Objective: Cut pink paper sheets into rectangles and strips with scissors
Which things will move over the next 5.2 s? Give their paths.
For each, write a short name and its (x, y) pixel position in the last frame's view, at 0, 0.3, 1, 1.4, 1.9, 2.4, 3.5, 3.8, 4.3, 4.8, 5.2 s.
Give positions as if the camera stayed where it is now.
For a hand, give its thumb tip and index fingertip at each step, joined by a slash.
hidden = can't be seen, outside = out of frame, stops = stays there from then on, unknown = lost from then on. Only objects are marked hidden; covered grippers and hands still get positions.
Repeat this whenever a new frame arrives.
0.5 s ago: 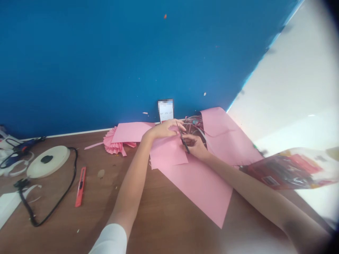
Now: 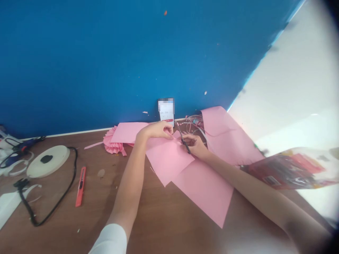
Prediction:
pink paper rectangle: (168, 159) (167, 160) (163, 154) (165, 156) (159, 149) (152, 148) (153, 151) stops
left hand: (173, 139)/(170, 137) (169, 141)/(166, 138) (164, 136)/(164, 136) (173, 140)/(173, 139) (164, 134)/(164, 136) (159, 132)/(160, 133) stops
right hand: (181, 149)/(178, 141) (182, 142)/(181, 135) (183, 142)/(181, 135) (183, 144)/(183, 137) (181, 141)/(181, 139) (187, 148)/(183, 145) stops

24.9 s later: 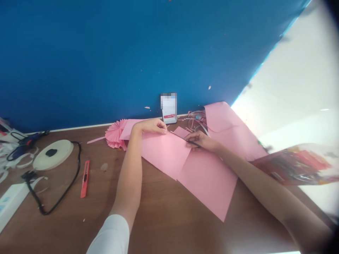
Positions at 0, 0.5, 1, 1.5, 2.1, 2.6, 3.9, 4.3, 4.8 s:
pink paper rectangle: (164, 154) (166, 154) (167, 156) (167, 152) (175, 159) (177, 156) (173, 154) stops
black-handled scissors: (186, 140) (187, 136) (187, 135) (190, 132) (191, 132) (191, 131) (190, 134) stops
pink paper rectangle: (132, 130) (132, 130) (132, 130) (132, 130) (138, 146) stops
left hand: (166, 134)/(165, 135) (167, 135)/(169, 134) (168, 137)/(174, 137) (166, 135)/(173, 133) (178, 135)/(180, 134) (183, 131)/(186, 132) (175, 125)/(178, 127) stops
right hand: (188, 147)/(183, 144) (188, 141)/(184, 139) (188, 139)/(184, 137) (189, 137)/(185, 129) (189, 141)/(186, 125) (189, 136)/(186, 131) (189, 138)/(184, 134) stops

